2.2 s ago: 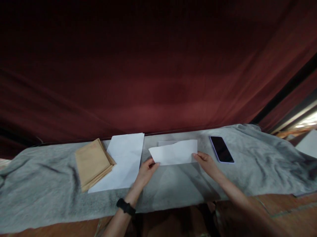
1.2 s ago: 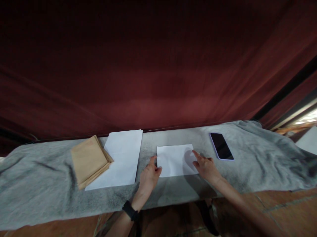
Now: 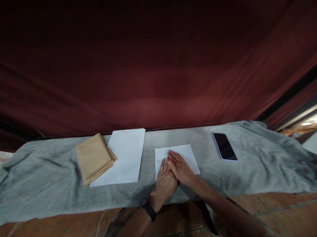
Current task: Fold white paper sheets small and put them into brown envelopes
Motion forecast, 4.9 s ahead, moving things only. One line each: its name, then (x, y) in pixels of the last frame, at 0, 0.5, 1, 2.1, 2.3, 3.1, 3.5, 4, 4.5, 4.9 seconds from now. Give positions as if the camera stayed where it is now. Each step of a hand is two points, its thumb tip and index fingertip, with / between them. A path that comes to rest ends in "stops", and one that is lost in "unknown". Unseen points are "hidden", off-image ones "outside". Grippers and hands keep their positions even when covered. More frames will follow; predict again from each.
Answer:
left hand: (176, 175)/(180, 162) (167, 163)/(167, 151) (171, 162)/(166, 151) (177, 162)/(174, 151) (179, 162)/(174, 151) (182, 166)/(178, 153) (182, 166)/(178, 153) (169, 161)/(164, 150) (174, 164)/(174, 151) (175, 163)/(173, 151)
right hand: (169, 163)/(166, 155) (171, 160)/(169, 150) (179, 157)/(180, 147) (184, 156)/(187, 147) (185, 156)/(187, 148) (184, 162)/(179, 152) (184, 161)/(182, 150) (188, 158)/(189, 147) (174, 162)/(172, 152) (179, 161)/(178, 151)

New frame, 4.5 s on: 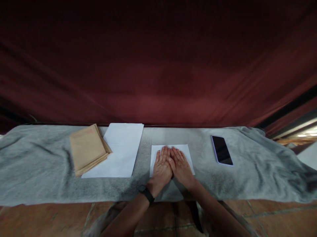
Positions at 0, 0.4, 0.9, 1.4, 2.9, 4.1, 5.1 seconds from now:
left hand: (169, 163)/(171, 150) (170, 162)/(170, 150) (173, 163)/(171, 151) (170, 163)/(171, 151) (167, 159)/(167, 148) (183, 180)/(179, 161) (167, 173)/(163, 158)
right hand: (170, 161)/(169, 151) (175, 160)/(175, 150) (183, 158)/(186, 147) (172, 162)/(170, 151) (172, 161)/(171, 151) (181, 158)/(181, 148) (181, 158)/(183, 147)

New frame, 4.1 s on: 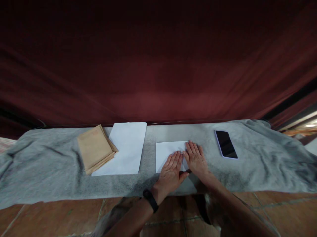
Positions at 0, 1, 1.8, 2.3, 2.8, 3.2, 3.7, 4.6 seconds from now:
white paper sheet: (175, 157) (175, 156) (175, 152) (184, 146) (175, 154) stops
left hand: (188, 174)/(183, 156) (172, 168)/(167, 154) (164, 151)/(163, 147) (176, 153)/(174, 147) (163, 154)/(159, 140) (163, 155)/(165, 144) (179, 161)/(177, 149) (169, 154)/(164, 143)
right hand: (185, 154)/(185, 144) (185, 153)/(187, 143) (173, 168)/(172, 149) (194, 144)/(188, 141) (196, 157)/(194, 146) (196, 158)/(191, 150) (189, 148)/(187, 143) (179, 153)/(181, 143)

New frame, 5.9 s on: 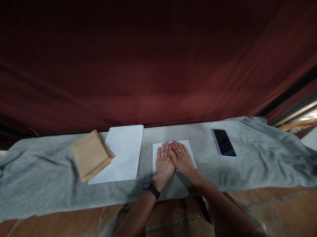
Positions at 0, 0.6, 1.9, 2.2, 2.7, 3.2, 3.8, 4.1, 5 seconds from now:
left hand: (171, 157)/(172, 146) (166, 155)/(162, 145) (171, 160)/(172, 148) (171, 159)/(165, 148) (175, 162)/(165, 148) (173, 161)/(173, 150) (170, 154)/(169, 145) (168, 154)/(164, 144) (165, 155)/(157, 146)
right hand: (172, 153)/(171, 145) (177, 153)/(180, 142) (174, 158)/(174, 148) (177, 157)/(178, 145) (184, 156)/(187, 144) (175, 159)/(172, 149) (174, 153)/(174, 144) (177, 152)/(179, 142) (185, 152)/(190, 141)

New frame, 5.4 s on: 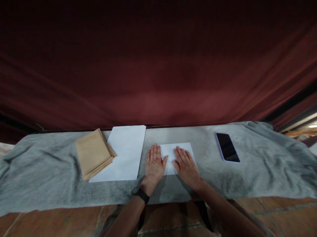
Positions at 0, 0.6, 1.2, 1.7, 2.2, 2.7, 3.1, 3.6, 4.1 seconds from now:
left hand: (166, 157)/(159, 147) (161, 156)/(154, 146) (180, 162)/(176, 149) (175, 160)/(168, 148) (175, 161)/(172, 149) (175, 162)/(175, 151) (174, 160)/(169, 149) (164, 158)/(157, 149) (172, 161)/(170, 150)
right hand: (174, 163)/(174, 150) (179, 162)/(181, 150) (183, 162)/(181, 151) (183, 160)/(184, 149) (177, 158)/(175, 148) (176, 160)/(174, 150) (179, 157)/(178, 147) (189, 154)/(191, 144) (176, 163)/(175, 152)

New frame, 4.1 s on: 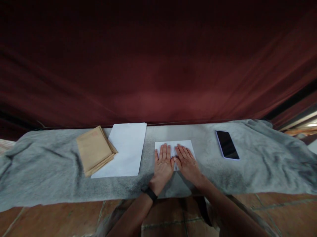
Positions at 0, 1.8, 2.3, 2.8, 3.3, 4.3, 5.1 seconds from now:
white paper sheet: (175, 156) (172, 148) (182, 140) (176, 154) (174, 155) (175, 155) (197, 134)
left hand: (172, 158)/(170, 147) (161, 147)/(157, 150) (166, 150)/(159, 141) (158, 157)/(158, 142) (178, 161)/(179, 150) (167, 156)/(161, 145) (171, 153)/(170, 141)
right hand: (176, 160)/(175, 149) (175, 163)/(169, 147) (188, 145)/(182, 142) (193, 155)/(192, 148) (179, 153)/(177, 144) (190, 149)/(192, 144) (202, 137)/(198, 135)

